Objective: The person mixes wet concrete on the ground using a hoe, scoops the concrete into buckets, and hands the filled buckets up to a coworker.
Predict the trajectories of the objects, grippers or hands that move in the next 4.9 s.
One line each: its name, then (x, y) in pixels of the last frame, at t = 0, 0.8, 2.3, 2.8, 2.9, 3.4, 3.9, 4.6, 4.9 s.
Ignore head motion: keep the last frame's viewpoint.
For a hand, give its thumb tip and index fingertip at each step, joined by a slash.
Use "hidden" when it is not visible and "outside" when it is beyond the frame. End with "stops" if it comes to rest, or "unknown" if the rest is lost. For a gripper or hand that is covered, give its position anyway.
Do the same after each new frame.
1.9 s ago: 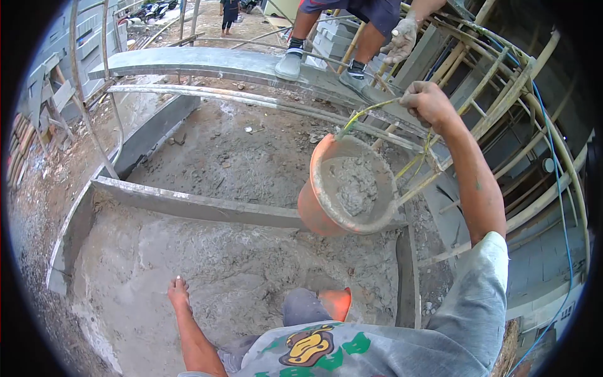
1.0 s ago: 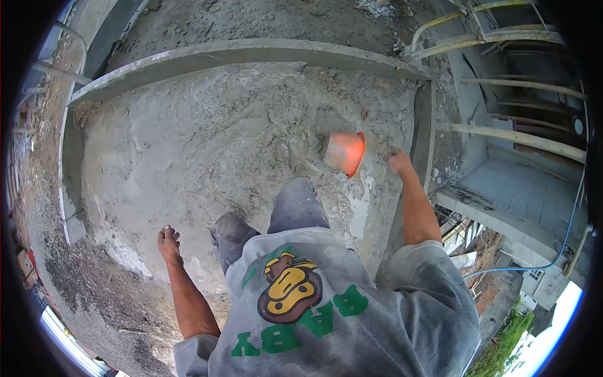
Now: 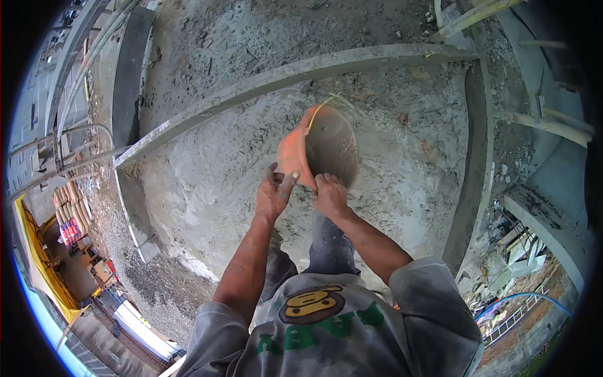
orange bucket with yellow handle: (318, 151) (187, 218) (249, 155) (233, 155) (234, 156) (234, 172) (246, 208) (61, 298) hidden
left hand: (292, 178)/(275, 172) (164, 232)/(167, 229) (235, 163)/(236, 170) (239, 181)/(242, 184) (234, 200)/(238, 202) (200, 248)/(206, 249) (191, 245)/(196, 243) (164, 268)/(168, 263) (197, 298)/(202, 294)
right hand: (315, 191)/(319, 184) (186, 231)/(187, 212) (280, 143)/(288, 144) (239, 169)/(244, 164) (231, 174)/(236, 168) (238, 188)/(249, 182) (248, 204)/(254, 201) unknown

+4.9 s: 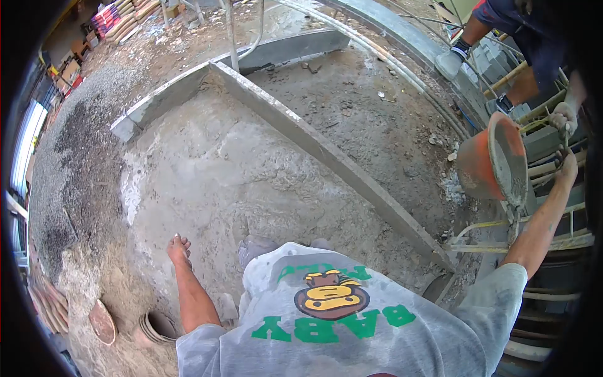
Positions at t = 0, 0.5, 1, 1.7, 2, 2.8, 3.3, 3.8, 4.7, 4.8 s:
grey cement-coated bucket with wire handle: hidden hidden (329, 359) (329, 359) (329, 359) (329, 359) (329, 359) (329, 359) (294, 298) (270, 279)
left hand: (177, 233)/(178, 234) (163, 197)/(165, 199) (180, 155)/(179, 158) (296, 109)/(294, 111) (324, 127)/(322, 129) (337, 153)/(336, 153) (341, 196)/(342, 194) (371, 230)/(371, 229) (327, 279)/(333, 284) (300, 264)/(303, 264)
right hand: (564, 144)/(562, 144) (396, 196)/(401, 195) (303, 249)/(304, 252) (300, 239)/(301, 241) (198, 229)/(196, 226) (217, 220)/(217, 222) (205, 213)/(206, 211) (271, 218)/(271, 215) (295, 247)/(292, 248) (283, 231)/(282, 232)

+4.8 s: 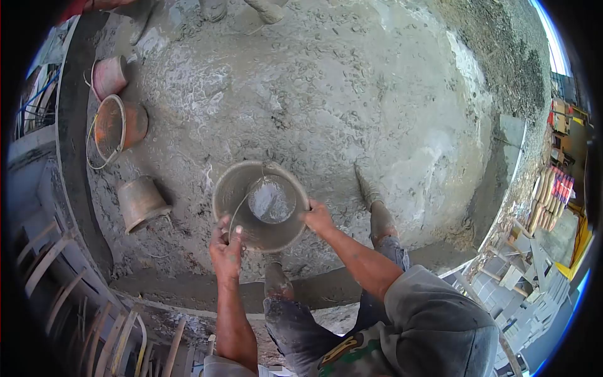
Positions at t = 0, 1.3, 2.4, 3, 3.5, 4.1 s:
grey cement-coated bucket with wire handle: (260, 205) (312, 135) (142, 308) outside hidden hidden
left hand: (236, 229)/(231, 221) (324, 173)/(318, 185) (234, 253)/(243, 254) (168, 363)/(183, 353) unknown
right hand: (300, 214)/(297, 204) (373, 156)/(389, 138) (268, 213)/(270, 205) (203, 300)/(206, 297) unknown

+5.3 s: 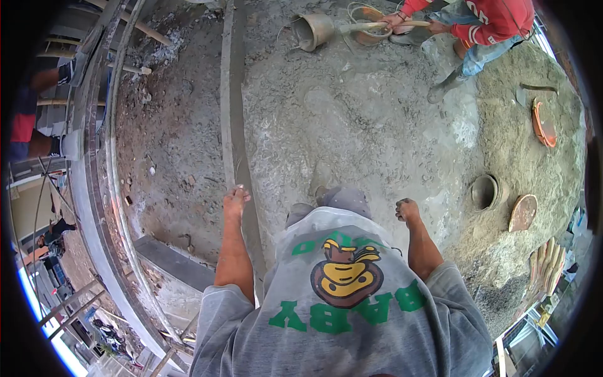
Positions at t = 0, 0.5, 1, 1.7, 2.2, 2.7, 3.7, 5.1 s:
left hand: (240, 188)/(242, 187) (266, 270)/(267, 270) (276, 233)/(278, 233) (340, 242)/(339, 242) (347, 276)/(345, 275) (350, 273)/(349, 271) (289, 292)/(292, 291) (296, 278)/(298, 275)
right hand: (397, 204)/(396, 203) (393, 214)/(392, 210) (417, 252)/(415, 251) (457, 237)/(457, 236) (448, 219)/(449, 217) (456, 226)/(455, 225) (409, 198)/(406, 192) (429, 209)/(430, 210)

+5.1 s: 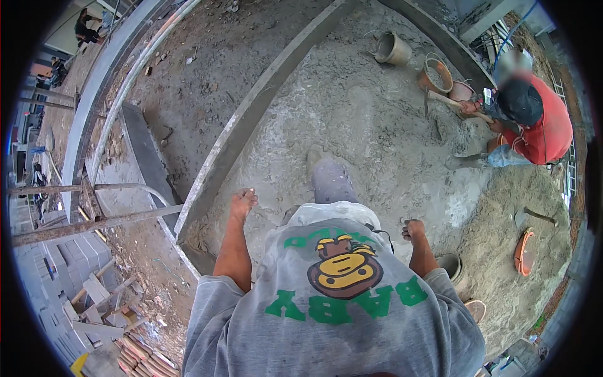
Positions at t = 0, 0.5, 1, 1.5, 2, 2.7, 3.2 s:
left hand: (250, 190)/(252, 192) (260, 217)/(263, 221) (278, 134)/(280, 138) (263, 140)/(265, 145) (269, 133)/(271, 137) (345, 59)/(346, 65) (327, 73)/(330, 78)
right hand: (404, 222)/(405, 223) (392, 141)/(390, 141) (426, 131)/(425, 131) (405, 120)/(407, 121) (405, 93)/(405, 93) (369, 35)/(368, 33) (389, 40)/(390, 41)

